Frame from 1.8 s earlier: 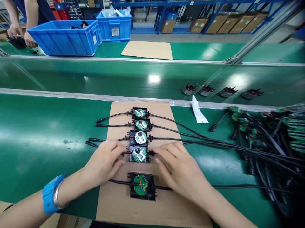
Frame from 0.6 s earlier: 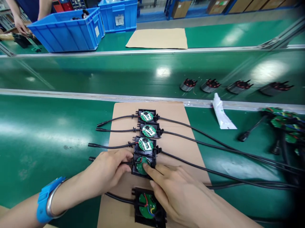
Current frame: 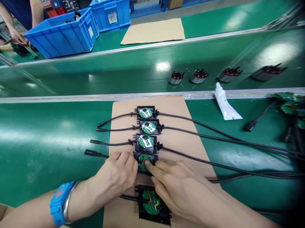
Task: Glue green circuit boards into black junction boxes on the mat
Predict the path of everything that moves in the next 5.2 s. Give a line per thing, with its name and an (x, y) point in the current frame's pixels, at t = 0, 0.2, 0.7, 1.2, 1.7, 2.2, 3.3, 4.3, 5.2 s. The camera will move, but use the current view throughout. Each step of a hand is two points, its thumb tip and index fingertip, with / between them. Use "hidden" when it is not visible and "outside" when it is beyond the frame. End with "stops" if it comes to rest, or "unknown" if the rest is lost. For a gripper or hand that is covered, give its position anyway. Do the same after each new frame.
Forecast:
black junction box with wired green board: (145, 163) (146, 163) (148, 165) (149, 164) (148, 162) (151, 170) (151, 178) stops
left hand: (126, 167)/(130, 164) (125, 166)/(132, 161) (139, 175)/(146, 174) (139, 177)/(155, 168) (139, 178)/(155, 165) (131, 173)/(142, 167) (133, 144)/(134, 140) (131, 139)/(134, 141) (127, 145)/(130, 145)
right hand: (156, 178)/(147, 171) (156, 178)/(147, 170) (170, 179)/(165, 183) (169, 172)/(165, 176) (169, 170)/(159, 165) (171, 173)/(160, 169) (177, 165)/(170, 169) (154, 151)/(149, 147) (155, 154)/(150, 151)

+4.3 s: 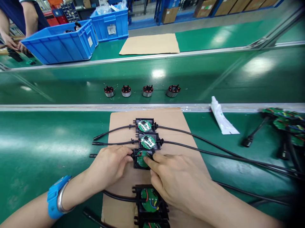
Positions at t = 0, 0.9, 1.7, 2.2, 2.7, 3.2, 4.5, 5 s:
black junction box with wired green board: (144, 159) (145, 161) (149, 161) (149, 160) (149, 161) (150, 167) (151, 177) (151, 177)
left hand: (129, 156)/(132, 157) (124, 161)/(127, 161) (140, 173)/(146, 172) (140, 174)/(156, 164) (139, 179)/(156, 162) (131, 167)/(138, 164) (129, 148)/(131, 144) (132, 139)/(130, 145)
right hand: (154, 170)/(148, 164) (155, 173)/(149, 168) (163, 166)/(165, 176) (167, 164)/(168, 173) (164, 162)/(164, 164) (166, 176)/(158, 173) (171, 147)/(162, 139) (175, 162)/(168, 153)

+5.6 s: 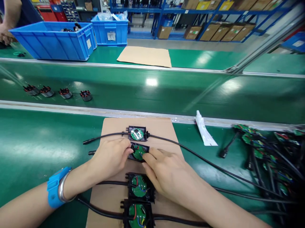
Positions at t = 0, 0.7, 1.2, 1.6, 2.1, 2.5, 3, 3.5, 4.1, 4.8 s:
black junction box with wired green board: (139, 152) (137, 151) (137, 151) (138, 152) (139, 153) (139, 153) (139, 153) (136, 153) (129, 162) (135, 164)
left hand: (129, 148)/(129, 151) (126, 146)/(127, 150) (123, 148)/(120, 153) (126, 147)/(128, 145) (131, 159)/(135, 160) (129, 162)/(141, 157) (128, 165)/(143, 154) (122, 152)/(131, 146) (120, 153)/(122, 154) (129, 132)/(128, 134)
right hand: (148, 164)/(147, 167) (145, 159)/(138, 155) (146, 159)/(139, 156) (147, 162)/(143, 161) (153, 158)/(150, 163) (154, 156)/(152, 160) (153, 154)/(148, 155) (153, 154)/(145, 154) (130, 164)/(129, 160) (155, 144)/(152, 147)

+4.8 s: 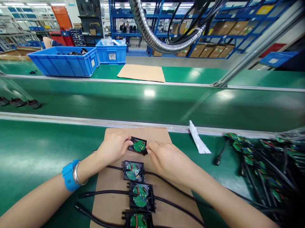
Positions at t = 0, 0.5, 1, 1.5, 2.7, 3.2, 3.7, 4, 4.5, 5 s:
black junction box with wired green board: (138, 146) (137, 144) (136, 153) (136, 153) (139, 154) (139, 153) (139, 154) (140, 155) (129, 152) (134, 157)
left hand: (129, 141)/(129, 143) (128, 141)/(129, 142) (124, 152)/(126, 154) (122, 153)/(123, 155) (133, 160)/(136, 162) (132, 160)/(140, 159) (131, 160)/(142, 157) (130, 156)/(142, 155) (122, 152)/(124, 154) outside/(114, 207)
right hand: (153, 152)/(151, 155) (144, 150)/(139, 148) (144, 160)/(137, 158) (145, 159)/(139, 160) (149, 156)/(149, 161) (149, 157)/(148, 162) (151, 154)/(148, 156) (151, 153)/(148, 158) (125, 163)/(127, 158) outside/(153, 212)

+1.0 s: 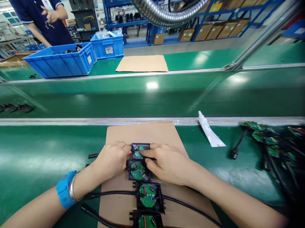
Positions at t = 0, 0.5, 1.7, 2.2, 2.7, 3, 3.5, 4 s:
black junction box with wired green board: (141, 151) (141, 151) (143, 152) (143, 151) (143, 153) (144, 154) (132, 152) (137, 157)
left hand: (127, 151)/(130, 153) (125, 153)/(127, 154) (137, 159)/(141, 162) (136, 159)/(145, 157) (136, 159)/(148, 155) (134, 156)/(147, 153) (126, 151)/(127, 153) outside/(120, 210)
right hand: (150, 159)/(141, 157) (150, 158)/(144, 159) (154, 154)/(155, 159) (155, 155)/(154, 161) (157, 152)/(154, 155) (156, 151)/(153, 156) (129, 163)/(131, 158) outside/(163, 216)

